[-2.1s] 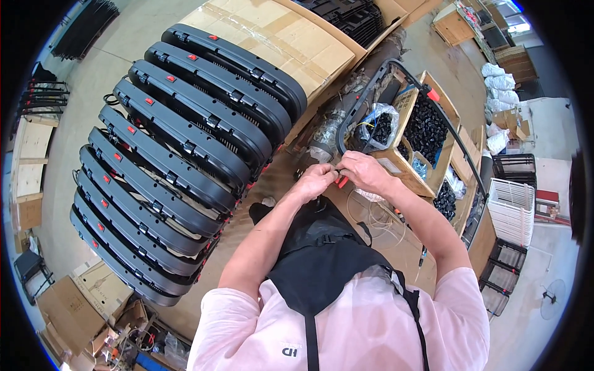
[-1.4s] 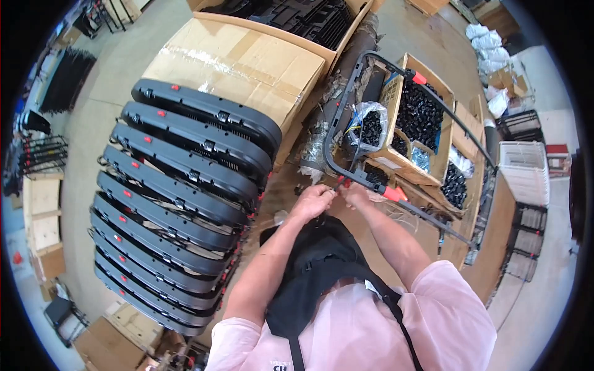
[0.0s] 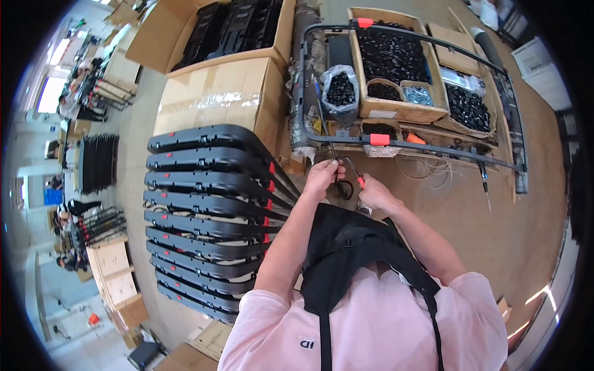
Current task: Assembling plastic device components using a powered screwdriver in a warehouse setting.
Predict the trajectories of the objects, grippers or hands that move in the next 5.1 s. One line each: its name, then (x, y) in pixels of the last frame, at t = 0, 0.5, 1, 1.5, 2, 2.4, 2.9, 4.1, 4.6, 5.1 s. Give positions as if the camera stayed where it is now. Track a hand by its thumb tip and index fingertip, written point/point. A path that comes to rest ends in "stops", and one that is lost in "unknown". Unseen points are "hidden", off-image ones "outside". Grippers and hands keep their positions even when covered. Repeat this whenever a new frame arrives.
red-handled pliers: (360, 180) (346, 183) (338, 187) (333, 179) (339, 170) (335, 169) (334, 164) (340, 171) (350, 166) (335, 154)
black cable with wires: (335, 160) (334, 160) (332, 152) (323, 119) (336, 113) (335, 110) (336, 108) (336, 113) (323, 109) hidden
left hand: (336, 162)/(342, 164) (336, 166)/(342, 171) (335, 159)/(336, 169) (326, 127)/(313, 125) (339, 122)/(328, 125) (337, 120)/(328, 123) (338, 118)/(330, 124) (340, 119)/(330, 126) (326, 115)/(318, 123) (301, 93)/(298, 90)
right hand: (365, 192)/(362, 178) (354, 197)/(358, 175) (344, 206)/(354, 171) (336, 194)/(339, 160) (330, 183)/(337, 155) (325, 186)/(336, 155) (325, 180)/(337, 150) (339, 184)/(346, 172) (340, 183)/(344, 187) (333, 165)/(330, 166)

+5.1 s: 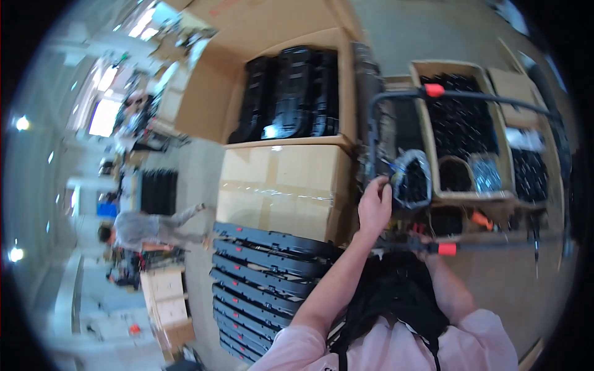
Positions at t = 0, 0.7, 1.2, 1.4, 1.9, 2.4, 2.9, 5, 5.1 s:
red-handled pliers: (418, 229) (434, 235) (434, 235) (434, 235) (434, 235) (434, 235) (434, 235) hidden hidden
black vented plastic cover: (295, 93) (315, 68) (407, 135) (415, 162) (413, 167) (409, 159) (404, 167) stops
orange pneumatic screwdriver: (482, 221) (482, 221) (482, 221) (482, 221) (482, 221) (482, 221) (482, 221) (510, 216) (508, 214)
left hand: (389, 186)/(386, 179) (318, 103)/(311, 103) (385, 208)/(371, 195) (406, 229)/(391, 218) (395, 223)/(385, 206) (440, 201)/(439, 193) (444, 235)/(457, 232) (435, 203)/(448, 203) (435, 202)/(447, 201)
right hand: (414, 234)/(411, 234) (495, 247)/(486, 244) (427, 171)/(422, 164) (429, 183)/(427, 176) (421, 183)/(422, 179) (513, 210)/(507, 209) (483, 257)/(477, 260) (496, 221)/(497, 189) (494, 220)/(494, 189)

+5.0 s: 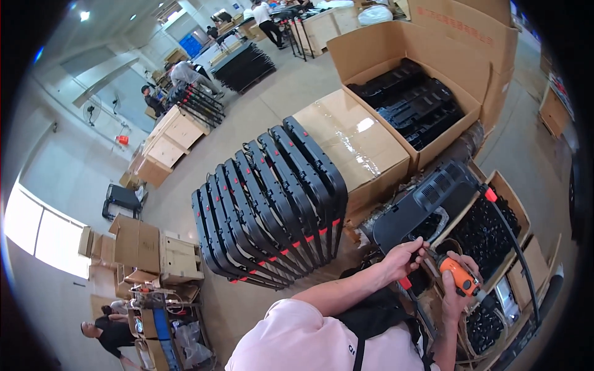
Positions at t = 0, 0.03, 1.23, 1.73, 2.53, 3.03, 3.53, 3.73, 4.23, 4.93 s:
orange pneumatic screwdriver: (459, 276) (460, 274) (458, 193) (445, 178) (435, 178) (435, 179) (437, 179) (446, 200) (440, 297) (402, 319)
handful of small black screws: (415, 255) (415, 254) hidden hidden hidden (401, 225) (394, 238) (399, 240) (400, 268) (380, 285)
left hand: (419, 237)/(425, 246) (419, 236)/(426, 244) (405, 203)/(412, 201) (408, 207)/(406, 194) (410, 209)/(410, 197) (402, 215)/(408, 218) (401, 225)/(407, 232) (406, 227)/(410, 235) (408, 257)/(415, 261) (389, 271)/(393, 280)
right hand: (449, 274)/(464, 257) (448, 272)/(463, 255) (447, 197)/(463, 185) (433, 184)/(448, 173) (423, 184)/(433, 172) (421, 183)/(427, 174) (424, 182)/(436, 169) (433, 203)/(451, 191) (429, 292)/(450, 283) (389, 310)/(410, 301)

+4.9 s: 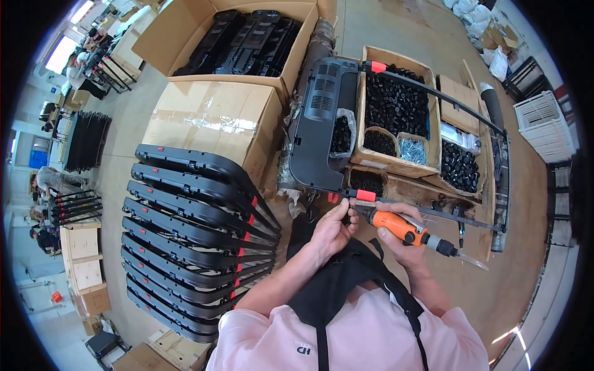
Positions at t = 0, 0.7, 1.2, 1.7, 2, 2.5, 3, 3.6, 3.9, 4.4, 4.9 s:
orange pneumatic screwdriver: (402, 229) (372, 192) (359, 193) (362, 185) (373, 202) (370, 200) (340, 178) (329, 174) (333, 175) (349, 171) (345, 150)
handful of small black screws: (346, 219) (310, 212) (323, 218) (328, 222) (328, 214) (329, 210) (330, 213) (322, 215) (318, 213) (316, 198) (315, 180)
left hand: (342, 200)/(353, 204) (304, 193)/(312, 198) (318, 201)/(326, 203) (324, 202)/(332, 208) (320, 197)/(329, 199) (322, 192)/(331, 194) (325, 196)/(335, 199) (317, 199)/(326, 198) (312, 195)/(322, 196) (304, 180)/(314, 182) (304, 163)/(315, 161)
right hand: (381, 232)/(392, 208) (355, 199)/(357, 176) (345, 200)/(343, 182) (348, 195)/(348, 173) (353, 211)/(356, 184) (351, 209)/(353, 182) (325, 189)/(323, 165) (317, 186)/(312, 172) (320, 187)/(316, 164) (333, 183)/(333, 156) (326, 163)/(327, 136)

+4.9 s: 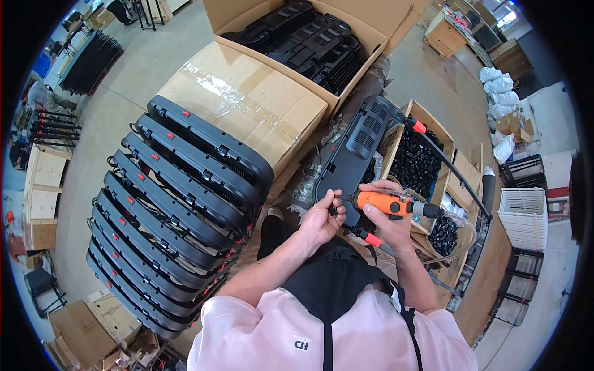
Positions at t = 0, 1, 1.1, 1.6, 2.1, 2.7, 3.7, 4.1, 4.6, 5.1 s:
orange pneumatic screwdriver: (387, 204) (351, 175) (352, 173) (382, 179) (414, 172) (452, 163) (439, 115) (430, 113) (430, 112) (441, 111)
handful of small black screws: (332, 210) (338, 213) (336, 212) (336, 195) (355, 180) (392, 186) (392, 167) (395, 161) (398, 147) (394, 133)
left hand: (328, 190)/(339, 192) (339, 194)/(344, 204) (337, 192)/(344, 200) (330, 174)/(338, 181) (350, 160)/(358, 164) (388, 172)/(395, 174) (393, 156)/(398, 160) (395, 149)/(400, 153) (396, 133)/(402, 138) (388, 118)/(395, 121)
right hand: (367, 208)/(375, 184) (335, 182)/(336, 168) (336, 181)/(337, 167) (369, 184)/(373, 160) (402, 175)/(404, 152) (441, 161)/(447, 145) (427, 111)/(432, 104) (419, 111)/(421, 106) (418, 111)/(421, 105) (428, 107)/(433, 99)

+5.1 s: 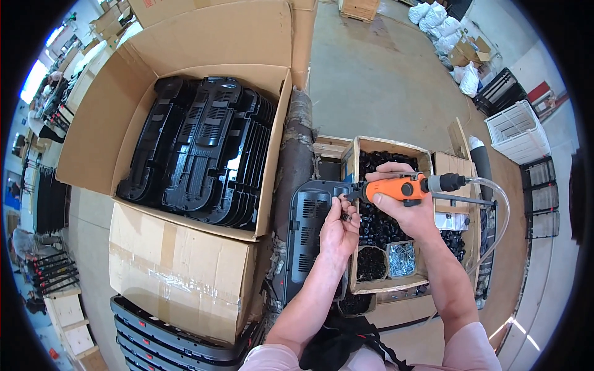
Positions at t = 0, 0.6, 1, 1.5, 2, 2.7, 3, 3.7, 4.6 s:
orange pneumatic screwdriver: (399, 189) (380, 178) (357, 166) (353, 163) (364, 189) (344, 204) (323, 194) (334, 195) (469, 284)
handful of small black screws: (346, 216) (348, 215) (359, 246) (345, 247) (322, 231) (316, 224) (341, 237) (350, 293) (373, 262)
left hand: (332, 198)/(342, 197) (338, 201)/(348, 197) (353, 231)/(366, 229) (340, 231)/(347, 226) (306, 214)/(317, 212) (297, 209)/(308, 206) (328, 228)/(339, 224) (346, 278)/(358, 279) (379, 259)/(374, 253)
right hand: (376, 198)/(381, 169) (357, 187)/(363, 159) (338, 179)/(341, 159) (335, 177)/(336, 164) (341, 201)/(344, 170) (321, 218)/(321, 186) (306, 208)/(305, 184) (314, 213)/(317, 184) (461, 286)/(466, 267)

